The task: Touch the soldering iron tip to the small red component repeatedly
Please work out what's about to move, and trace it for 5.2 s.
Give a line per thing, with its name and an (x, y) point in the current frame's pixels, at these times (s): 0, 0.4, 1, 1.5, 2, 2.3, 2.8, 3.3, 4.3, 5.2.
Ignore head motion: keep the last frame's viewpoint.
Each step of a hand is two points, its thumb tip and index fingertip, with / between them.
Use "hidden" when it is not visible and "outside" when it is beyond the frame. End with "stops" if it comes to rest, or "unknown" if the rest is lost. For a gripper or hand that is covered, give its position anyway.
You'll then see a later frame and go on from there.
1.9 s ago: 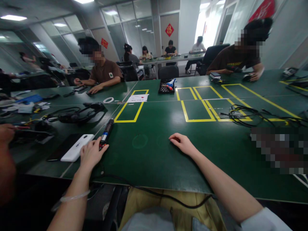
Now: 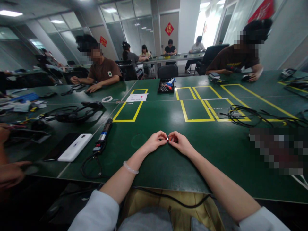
black corded soldering iron with blue label: (103, 135) (103, 135) (112, 133) (116, 132) (161, 127) (168, 127) (168, 126) (162, 127) (102, 133) (99, 135)

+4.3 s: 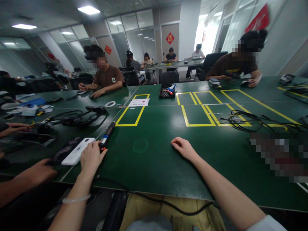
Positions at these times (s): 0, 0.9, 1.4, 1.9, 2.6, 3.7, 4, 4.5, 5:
black corded soldering iron with blue label: (106, 137) (104, 139) (104, 139) (104, 139) (104, 139) (112, 137) (133, 134) (170, 132) (170, 132)
left hand: (106, 148)/(100, 142) (171, 143)/(172, 137) (170, 144)/(169, 144) (170, 145)/(169, 143) (156, 142)/(155, 137) (117, 151)/(113, 142) (137, 150)/(133, 138) (170, 152)/(170, 136) (172, 152)/(170, 135)

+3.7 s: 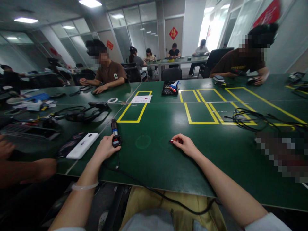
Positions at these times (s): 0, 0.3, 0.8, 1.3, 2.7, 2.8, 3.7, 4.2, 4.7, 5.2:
black corded soldering iron with blue label: (115, 132) (136, 130) (174, 128) (174, 129) (127, 131) (118, 132) (109, 132) stops
left hand: (120, 147)/(116, 138) (140, 145)/(136, 134) (173, 149)/(173, 133) (175, 149)/(173, 132) (127, 141)/(122, 133) (119, 141)/(113, 134) (111, 139)/(108, 138) (176, 140)/(178, 133) (175, 140)/(173, 140) (175, 142)/(172, 139)

